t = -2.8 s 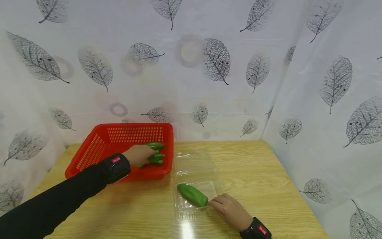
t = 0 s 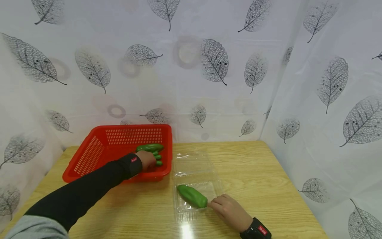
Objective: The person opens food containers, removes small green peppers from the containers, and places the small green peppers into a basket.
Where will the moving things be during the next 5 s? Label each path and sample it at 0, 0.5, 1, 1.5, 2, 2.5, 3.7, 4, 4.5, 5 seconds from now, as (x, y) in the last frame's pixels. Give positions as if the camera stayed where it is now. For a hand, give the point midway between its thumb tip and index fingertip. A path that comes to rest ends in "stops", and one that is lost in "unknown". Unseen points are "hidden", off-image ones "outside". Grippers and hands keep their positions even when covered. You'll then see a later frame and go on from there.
large green pepper: (192, 196) (192, 196) (192, 196) (195, 197) (195, 199) (196, 200) (199, 193) (201, 189) (205, 181) (177, 150)
left hand: (147, 167) (150, 161) (184, 172) (196, 195) (198, 201) (199, 202) (202, 192) (202, 188) (207, 181) (179, 151)

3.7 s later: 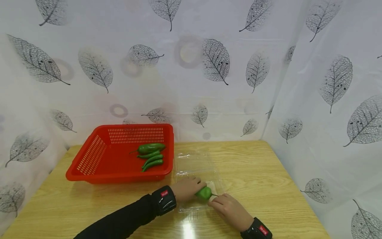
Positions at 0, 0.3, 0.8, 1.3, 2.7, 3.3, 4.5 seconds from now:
large green pepper: (200, 193) (201, 188) (205, 180) (178, 149) (125, 147) (124, 151) (125, 151)
left hand: (203, 191) (203, 187) (208, 181) (180, 151) (123, 150) (122, 153) (123, 155)

